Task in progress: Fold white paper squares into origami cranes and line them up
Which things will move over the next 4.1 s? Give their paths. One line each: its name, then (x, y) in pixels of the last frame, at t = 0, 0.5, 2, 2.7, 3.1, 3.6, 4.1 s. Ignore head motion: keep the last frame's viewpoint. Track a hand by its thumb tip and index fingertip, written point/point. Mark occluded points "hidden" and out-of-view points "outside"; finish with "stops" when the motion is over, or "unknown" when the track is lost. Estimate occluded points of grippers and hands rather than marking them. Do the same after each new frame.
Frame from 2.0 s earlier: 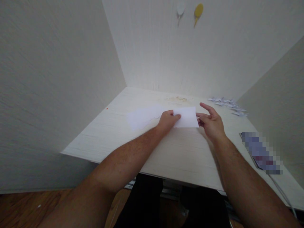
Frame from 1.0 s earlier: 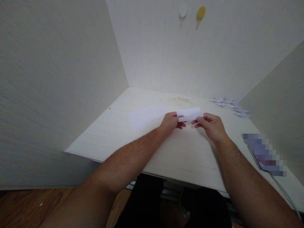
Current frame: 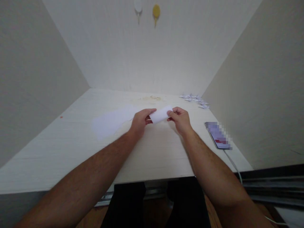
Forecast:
white paper square: (161, 115) (159, 122) (159, 121) (159, 118) (156, 119) (154, 119) (158, 121)
left hand: (153, 111)/(157, 111) (160, 117)/(159, 115) (159, 116)/(158, 114) (158, 114)/(156, 111) (156, 113)/(154, 111) (154, 114)/(152, 111) (158, 118)/(154, 119)
right hand: (167, 112)/(170, 114) (162, 116)/(165, 117) (163, 114)/(166, 117) (157, 115)/(161, 116) (163, 111)/(165, 116) (158, 113)/(161, 119) (160, 114)/(164, 118)

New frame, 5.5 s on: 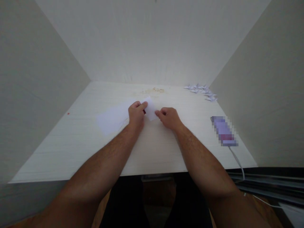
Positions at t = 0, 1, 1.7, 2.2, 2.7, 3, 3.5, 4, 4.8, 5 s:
white paper square: (150, 109) (155, 115) (157, 99) (156, 111) (155, 112) (156, 112) (157, 107) stops
left hand: (148, 103)/(142, 109) (155, 109)/(154, 109) (149, 103)/(148, 105) (154, 109)/(153, 109) (153, 111)/(152, 108) (153, 111)/(153, 108) (153, 109)/(152, 108) (156, 109)/(155, 110) stops
right hand: (155, 111)/(160, 118) (158, 111)/(158, 115) (165, 101)/(166, 101) (158, 109)/(161, 113) (158, 110)/(156, 109) (158, 111)/(156, 109) (156, 110)/(159, 102) (158, 107)/(160, 107) (160, 106)/(163, 103) (159, 107)/(161, 108)

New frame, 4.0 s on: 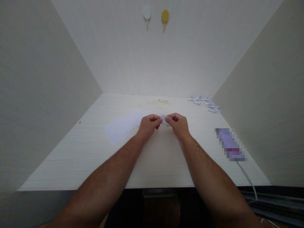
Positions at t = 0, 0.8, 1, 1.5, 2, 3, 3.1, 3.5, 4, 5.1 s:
white paper square: (164, 120) (164, 120) (164, 120) (164, 120) (164, 121) (165, 127) (164, 126) (165, 125) (166, 125) (167, 131)
left hand: (163, 120)/(161, 121) (163, 119)/(161, 122) (162, 119)/(161, 121) (163, 121)/(162, 121) (162, 121)/(162, 121) (164, 121)/(163, 123) (163, 121)/(163, 122) (163, 122)/(161, 121) (164, 123)/(164, 123) (164, 128)/(161, 130)
right hand: (165, 118)/(166, 118) (166, 117)/(169, 114) (166, 118)/(167, 119) (166, 118)/(168, 121) (166, 118)/(168, 121) (166, 120)/(168, 123) (166, 120)/(168, 123) (167, 120)/(169, 123) (167, 121)/(167, 124) (166, 125)/(170, 127)

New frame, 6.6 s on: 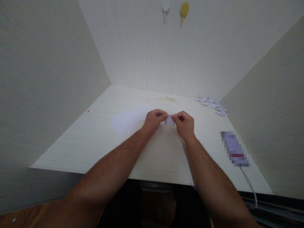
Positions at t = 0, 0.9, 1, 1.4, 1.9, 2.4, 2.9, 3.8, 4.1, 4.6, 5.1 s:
left hand: (169, 116)/(166, 115) (169, 116)/(168, 118) (169, 116)/(169, 119) (170, 119)/(170, 121) (171, 121)/(170, 124) (172, 119)/(169, 123) (171, 119)/(168, 121) (167, 117)/(166, 120) (168, 120)/(168, 120) (168, 118)/(167, 120) (167, 116)/(165, 114)

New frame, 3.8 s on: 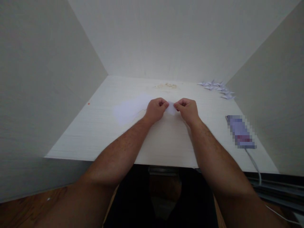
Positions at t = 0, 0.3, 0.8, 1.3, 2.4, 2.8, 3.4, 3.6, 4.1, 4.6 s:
white paper square: (171, 108) (173, 108) (171, 111) (169, 106) (170, 107) (169, 109) (169, 113) (169, 113) (167, 114) (164, 113)
left hand: (168, 104)/(167, 107) (169, 107)/(169, 107) (169, 105)/(168, 107) (167, 103)/(166, 101) (169, 101)/(172, 100) (168, 107)/(173, 103) (168, 107)/(168, 108) (167, 108)/(167, 109) (166, 107)/(165, 109) (166, 106)/(164, 107)
right hand: (175, 104)/(176, 107) (176, 104)/(178, 107) (173, 106)/(175, 109) (172, 105)/(174, 108) (171, 105)/(172, 105) (173, 103)/(172, 107) (173, 105)/(173, 108) (173, 106)/(173, 109) (172, 108)/(168, 106) (172, 112)/(168, 109)

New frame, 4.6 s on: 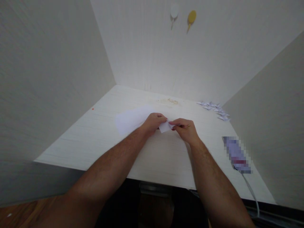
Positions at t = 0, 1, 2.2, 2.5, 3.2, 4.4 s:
white paper square: (165, 127) (167, 128) (167, 129) (167, 129) (165, 130) (173, 123)
right hand: (173, 127)/(169, 123) (172, 122)/(172, 122) (173, 124)/(174, 127) (174, 125)/(175, 127) (172, 123)/(174, 127) (174, 119)/(175, 121)

